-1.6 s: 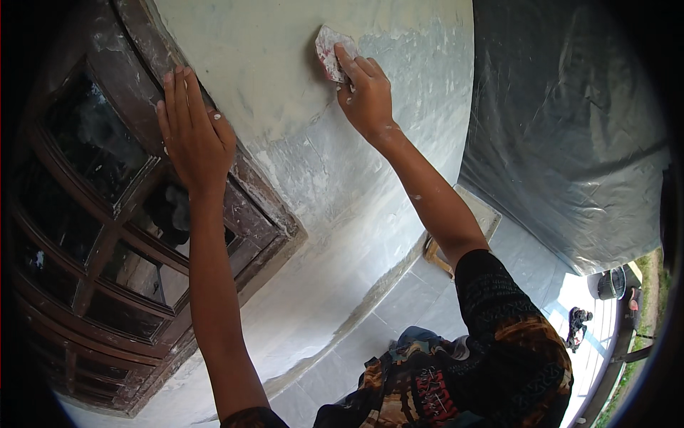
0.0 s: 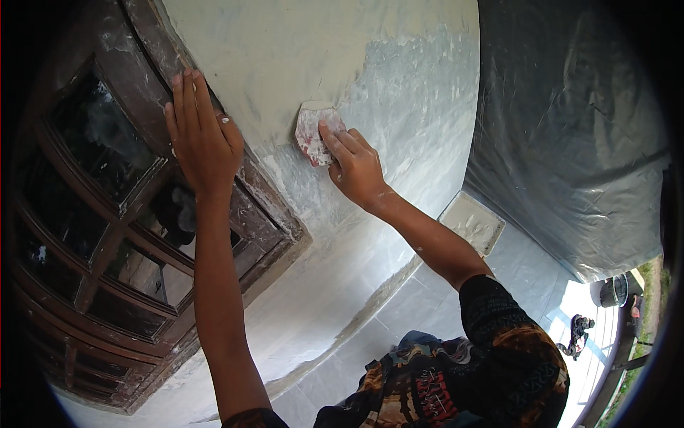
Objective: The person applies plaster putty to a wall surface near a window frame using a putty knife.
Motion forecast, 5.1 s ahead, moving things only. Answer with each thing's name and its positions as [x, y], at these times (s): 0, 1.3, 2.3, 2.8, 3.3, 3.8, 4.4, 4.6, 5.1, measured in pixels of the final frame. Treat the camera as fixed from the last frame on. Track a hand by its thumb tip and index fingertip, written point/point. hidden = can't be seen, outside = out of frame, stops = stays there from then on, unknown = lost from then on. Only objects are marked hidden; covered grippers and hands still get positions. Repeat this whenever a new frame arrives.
red plaster-covered putty knife: [318, 132] [344, 63] [337, 118] [337, 116] [342, 107] [352, 92] [362, 62] [343, 106] [340, 120]
right hand: [338, 153]/[322, 116] [356, 97]/[353, 57] [358, 132]/[344, 95] [357, 133]/[344, 95] [359, 131]/[351, 90] [363, 124]/[355, 80] [368, 99]/[368, 60] [356, 128]/[349, 89] [354, 141]/[342, 103]

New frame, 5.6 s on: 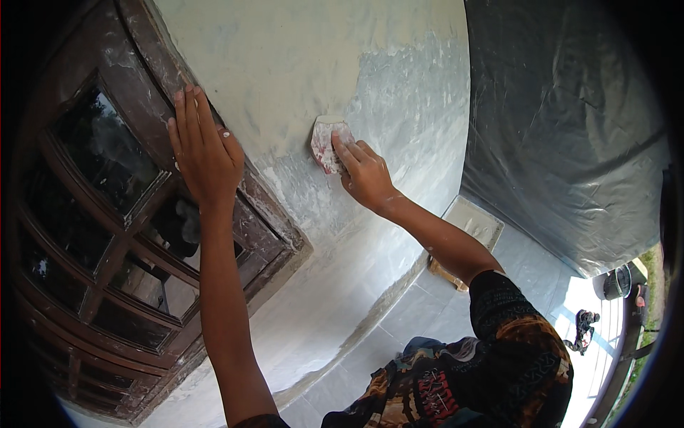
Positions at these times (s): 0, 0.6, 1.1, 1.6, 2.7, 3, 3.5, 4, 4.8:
red plaster-covered putty knife: [330, 143] [341, 117] [342, 98] [348, 82] [341, 85] [349, 98] [352, 80] [353, 73] [326, 154]
right hand: [349, 157]/[335, 122] [355, 144]/[341, 104] [353, 131]/[341, 89] [357, 117]/[349, 76] [351, 119]/[343, 80] [354, 134]/[347, 92] [359, 116]/[353, 75] [360, 108]/[353, 70] [344, 174]/[331, 134]

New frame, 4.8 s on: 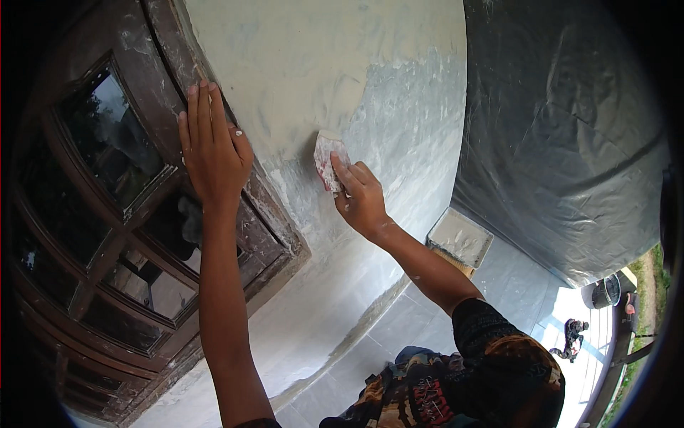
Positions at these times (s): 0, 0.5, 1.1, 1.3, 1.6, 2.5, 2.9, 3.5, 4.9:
red plaster-covered putty knife: [330, 159] [353, 110] [350, 80] [331, 128] [342, 77] [358, 81] [352, 94] [343, 108] [335, 102]
right hand: [346, 180]/[337, 140] [362, 140]/[358, 100] [353, 121]/[352, 81] [342, 153]/[333, 117] [349, 116]/[343, 76] [360, 120]/[357, 81] [359, 127]/[355, 87] [352, 141]/[344, 108] [343, 139]/[336, 103]

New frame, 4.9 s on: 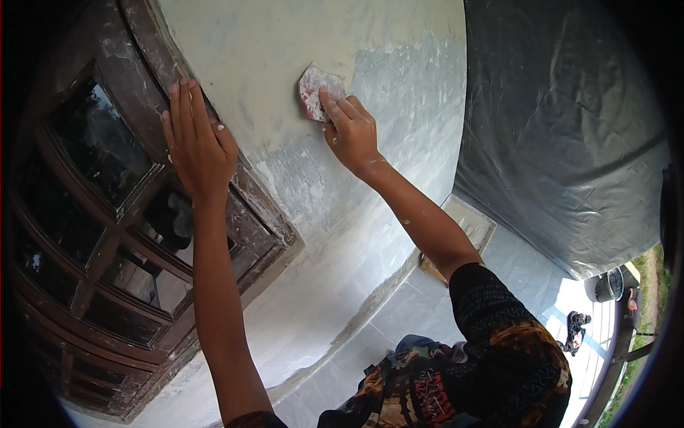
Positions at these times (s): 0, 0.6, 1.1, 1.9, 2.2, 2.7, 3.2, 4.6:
red plaster-covered putty knife: [320, 92] [317, 145] [312, 158] [392, 152] [436, 162] [481, 209] [460, 245] [456, 287]
left hand: [208, 119]/[193, 80] [207, 122]/[191, 82] [206, 122]/[190, 82] [242, 128]/[216, 95] [387, 148]/[387, 124] [445, 196]/[446, 191] [441, 236]/[439, 232] [434, 256]/[435, 246]
right hand: [330, 129]/[319, 93] [334, 166]/[320, 136] [332, 173]/[316, 142] [394, 171]/[386, 167] [443, 170]/[434, 171] [484, 212]/[479, 213] [460, 251]/[460, 251] [458, 290]/[457, 292]

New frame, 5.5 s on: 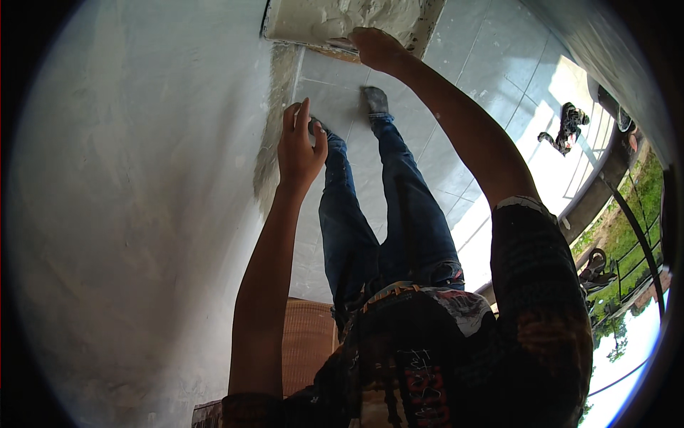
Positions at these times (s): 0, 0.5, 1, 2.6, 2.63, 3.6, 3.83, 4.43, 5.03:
red plaster-covered putty knife: [344, 44] [365, 23] [363, 29] hidden hidden hidden hidden hidden hidden
left hand: [317, 124]/[308, 99] [314, 121]/[305, 96] [320, 122]/[312, 97] [167, 353]/[115, 372] [165, 375]/[118, 398] unknown
right hand: [360, 43]/[354, 38] [380, 27]/[376, 19] [380, 38]/[368, 27] unknown

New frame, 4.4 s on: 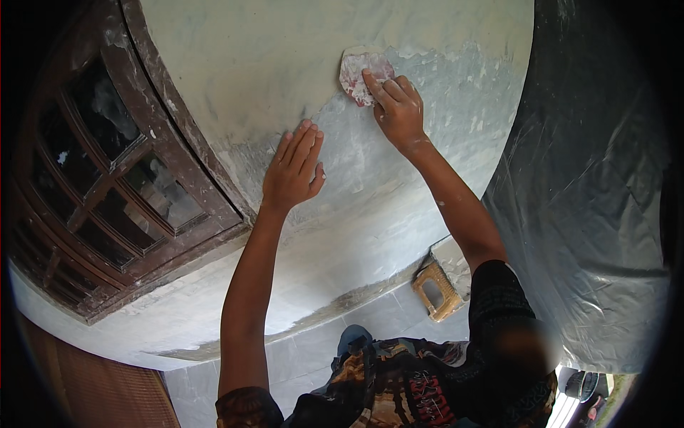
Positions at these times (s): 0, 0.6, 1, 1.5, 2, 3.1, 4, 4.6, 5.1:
red plaster-covered putty knife: [364, 76] [354, 111] [371, 91] [359, 89] [353, 93] [343, 123] [335, 127] [371, 81] [370, 70]
right hand: [381, 100]/[363, 70] [369, 127]/[348, 106] [387, 112]/[369, 83] [368, 113]/[361, 78] [358, 122]/[357, 85] [352, 148]/[350, 111] [342, 156]/[333, 119] [373, 115]/[371, 75] [373, 99]/[375, 61]

